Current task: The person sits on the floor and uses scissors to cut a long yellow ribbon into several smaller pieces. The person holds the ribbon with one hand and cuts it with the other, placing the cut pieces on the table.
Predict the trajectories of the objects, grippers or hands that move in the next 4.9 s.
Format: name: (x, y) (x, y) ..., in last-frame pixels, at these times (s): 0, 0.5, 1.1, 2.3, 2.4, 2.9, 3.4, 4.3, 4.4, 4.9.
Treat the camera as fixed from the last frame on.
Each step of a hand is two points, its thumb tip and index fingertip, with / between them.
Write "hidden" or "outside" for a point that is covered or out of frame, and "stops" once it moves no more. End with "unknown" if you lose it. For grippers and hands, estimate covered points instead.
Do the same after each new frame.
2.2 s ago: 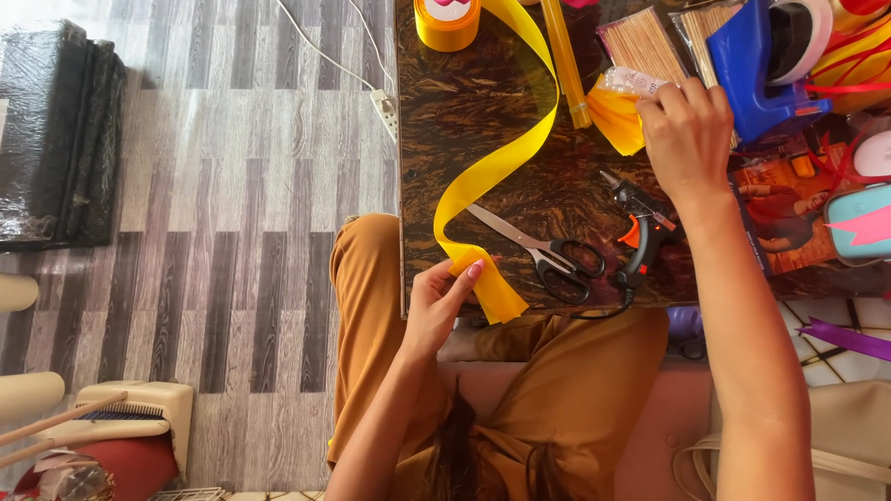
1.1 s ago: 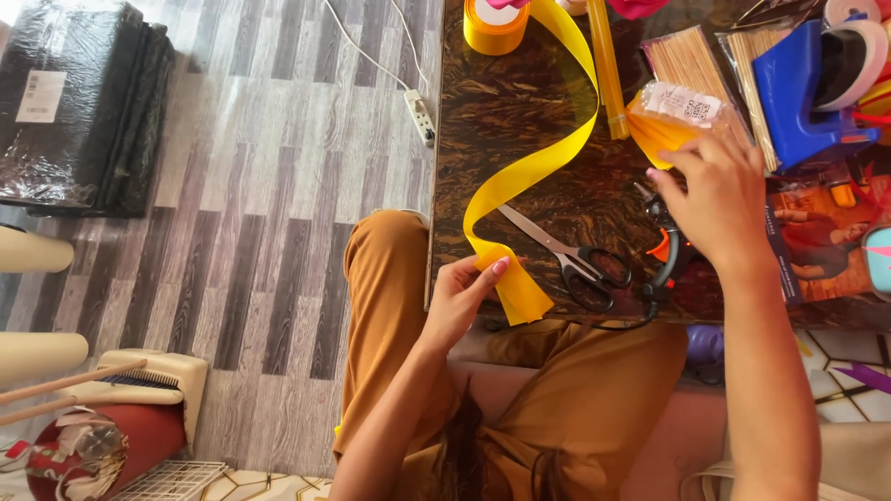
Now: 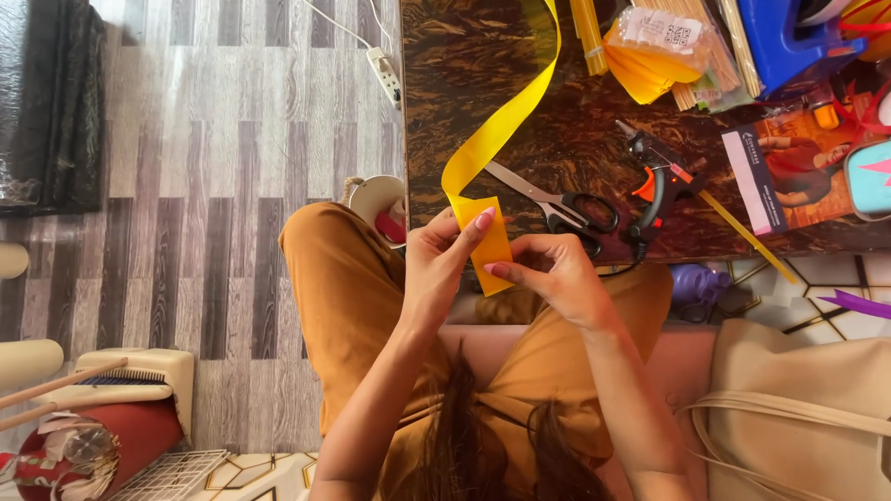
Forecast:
long yellow ribbon: (507, 121) (504, 122) (502, 126) (479, 165) (479, 164) (496, 158) (507, 162) (509, 164) (508, 164) (484, 166)
left hand: (494, 217)/(503, 226) (493, 220)/(498, 226) (489, 224)/(498, 229) (483, 314)/(475, 335) (477, 319)/(477, 334) (461, 321)/(463, 335) (425, 350)/(437, 306) (413, 299)/(432, 302) (410, 301)/(430, 305) (377, 288)/(403, 292)
right hand: (487, 267)/(493, 268) (490, 272)/(493, 278) (486, 286)/(486, 283) (471, 285)/(456, 278) (469, 290)/(457, 282) (442, 305)/(451, 305) (446, 277)/(446, 275) (432, 283)/(434, 281) (430, 285)/(433, 281) (492, 266)/(497, 259)

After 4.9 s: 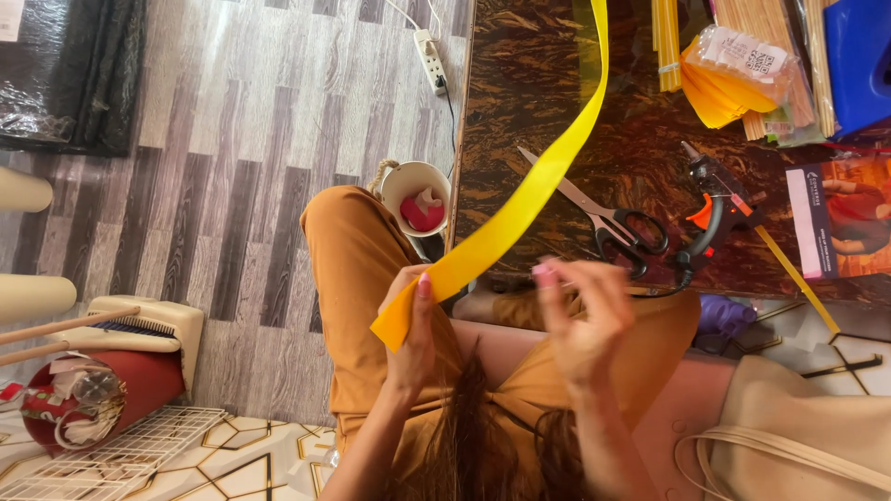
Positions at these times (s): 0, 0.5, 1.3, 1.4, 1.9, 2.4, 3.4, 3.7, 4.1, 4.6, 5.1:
long yellow ribbon: (548, 170) (523, 169) (546, 168) (556, 168) (568, 172) (567, 174) (560, 174) (548, 173) (553, 174) (549, 169) (571, 162)
black-handled scissors: (599, 214) (599, 245) (537, 383) (516, 381) (498, 356) (494, 338) (496, 334) (495, 334) (497, 328) (497, 322) (501, 314)
left hand: (421, 277)/(444, 285) (393, 273)/(412, 269) (419, 269)/(431, 291) (418, 273)/(430, 293) (434, 277)/(453, 265) (434, 278)/(444, 299) (435, 277)/(443, 303) (431, 276)/(436, 308) (439, 279)/(447, 307) (443, 278)/(448, 306) (447, 276)/(445, 311)
right hand: (539, 272)/(545, 266) (614, 291)/(635, 266) (541, 466)/(522, 435) (534, 468)/(520, 420) (504, 415)/(502, 393) (510, 377)/(507, 382) (507, 373)/(515, 379) (498, 374)/(514, 380) (506, 369)/(517, 377) (500, 363)/(515, 377) (498, 358)/(518, 376)

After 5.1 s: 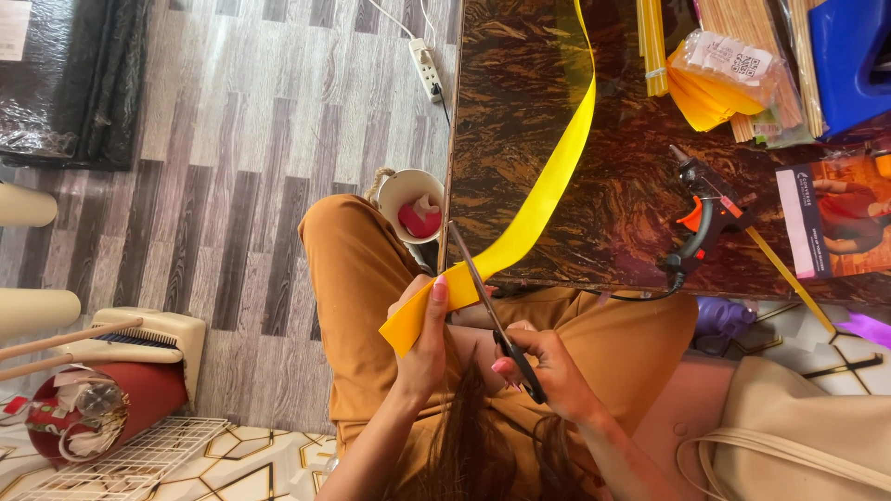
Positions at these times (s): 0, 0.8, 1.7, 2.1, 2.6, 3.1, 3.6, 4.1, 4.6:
long yellow ribbon: (560, 167) (571, 142) (571, 142) (571, 142) (571, 142) (571, 142) (554, 141) (553, 148) (531, 164)
black-handled scissors: (496, 319) (620, 248) (603, 240) (603, 240) (603, 240) (603, 240) (603, 240) (606, 254) (588, 320)
clear packet of white beads: (728, 58) (728, 58) (728, 58) (728, 55) (821, 19) (730, 69) (730, 77) stops
short yellow ribbon piece: hidden (437, 297) (689, 107) (678, 53) (752, 53) (696, 94) stops
left hand: (439, 283)/(438, 318) (464, 275)/(491, 286) (692, 100)/(677, 124) (678, 36)/(665, 54) (754, 35)/(724, 65) (627, 70)/(600, 77) (449, 240)/(441, 216) (455, 271)/(437, 232) (493, 332)/(500, 323)
right hand: (492, 363)/(514, 381) (618, 284)/(647, 267) (712, 117)/(724, 118) (728, 82)/(738, 70) (852, 5)/(856, 4) (718, 112)/(737, 80) (604, 294)/(622, 269) (611, 308)/(634, 290) (582, 383)/(567, 365)

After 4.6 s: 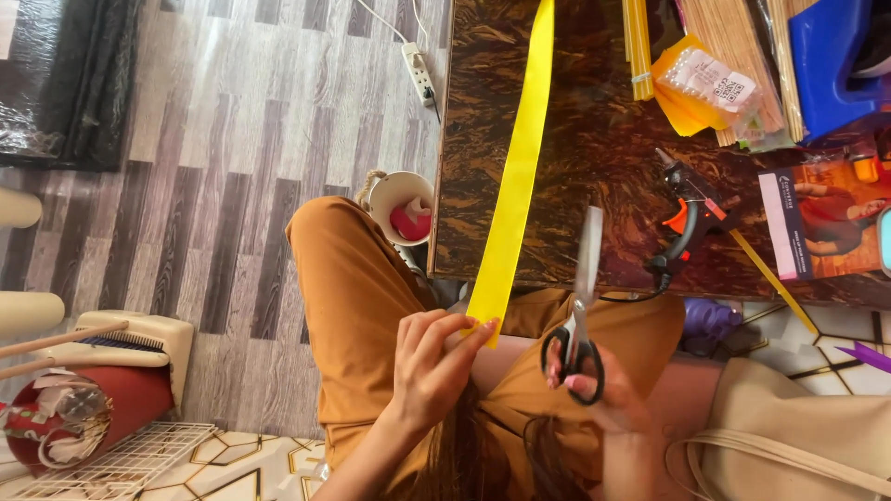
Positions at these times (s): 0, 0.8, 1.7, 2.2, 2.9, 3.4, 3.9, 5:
long yellow ribbon: (521, 164) (513, 174) (496, 192) (502, 196) (532, 192) (532, 189) (535, 189) (496, 175)
black-handled scissors: (578, 320) (539, 296) (507, 373) (507, 336) (534, 363) (519, 331) (513, 323) (511, 329)
left hand: (483, 331)/(490, 322) (453, 221)/(461, 185) unknown
right hand: (572, 382)/(557, 364) (475, 334)/(494, 326) (463, 416)/(479, 406) (449, 366)/(467, 364) (535, 409)/(538, 397) (511, 356)/(511, 361) (503, 346)/(502, 354) (499, 354)/(507, 363)

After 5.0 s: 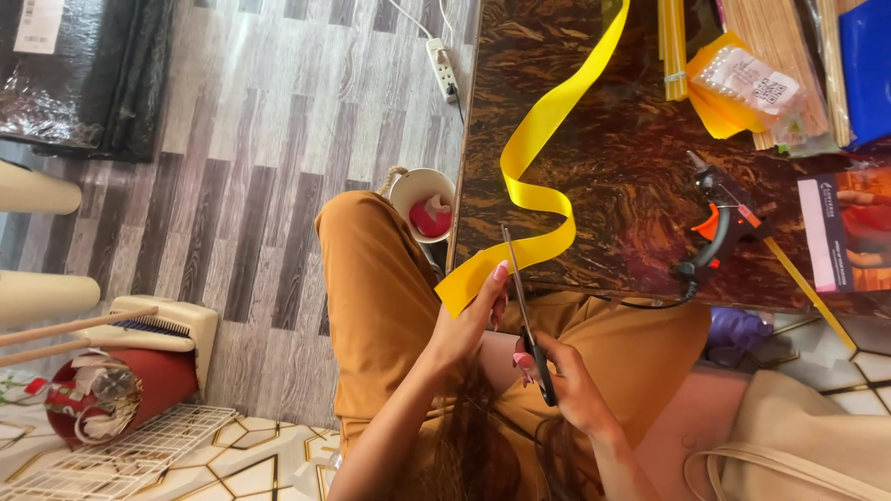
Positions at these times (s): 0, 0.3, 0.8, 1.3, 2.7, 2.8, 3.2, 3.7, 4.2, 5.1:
long yellow ribbon: (518, 174) (571, 171) (578, 177) (578, 165) (578, 161) (577, 161) (579, 158) (578, 163) (586, 172) (586, 172)
black-handled scissors: (528, 330) (528, 331) (528, 327) (555, 291) (550, 287) (550, 287) (550, 282) (557, 282) (574, 282) (703, 337)
short yellow ribbon piece: hidden hidden hidden hidden hidden hidden hidden hidden (493, 214) (519, 309)
left hand: (503, 265)/(502, 293) (507, 264)/(504, 292) (506, 257)/(502, 289) (540, 211)/(539, 239) (532, 208)/(536, 240) (532, 208)/(536, 239) (533, 212)/(535, 245) (536, 215)/(536, 248) (532, 218)/(537, 237) (538, 307)/(547, 347)
right hand: (514, 355)/(522, 363) (516, 355)/(525, 367) (517, 354)/(524, 365) (537, 308)/(533, 326) (533, 307)/(534, 324) (533, 308)/(535, 325) (533, 301)/(536, 318) (537, 301)/(541, 322) (543, 311)/(545, 317) (616, 330)/(639, 332)

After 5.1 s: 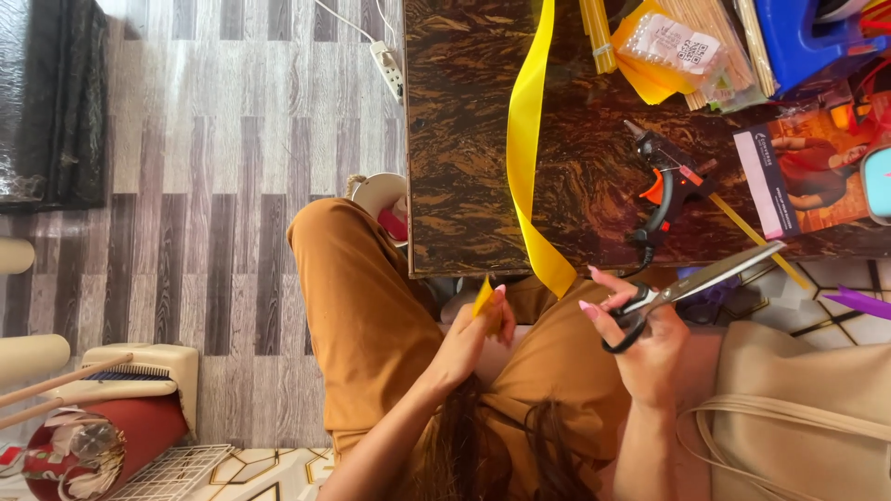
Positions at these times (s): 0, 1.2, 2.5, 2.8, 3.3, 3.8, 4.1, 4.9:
long yellow ribbon: (522, 150) (521, 170) (453, 156) (458, 152) (460, 149) (475, 147) (478, 147) (479, 136)
black-handled scissors: (661, 296) (525, 250) (458, 288) (461, 285) stops
short yellow ribbon piece: (483, 296) (458, 275) (359, 241) (367, 239) (371, 236) stops
left hand: (501, 292)/(516, 331) (481, 270)/(499, 262) (391, 249)/(398, 250) (401, 246)/(407, 244) (405, 245)/(412, 240) (406, 243)/(412, 238) (410, 245)/(415, 241) (405, 244)/(420, 243)
right hand: (580, 303)/(601, 302) (486, 297)/(497, 286) (462, 321)/(483, 322) (463, 316)/(483, 319) (471, 314)/(494, 319) (465, 312)/(491, 320) (461, 311)/(486, 320) (462, 309)/(484, 322)

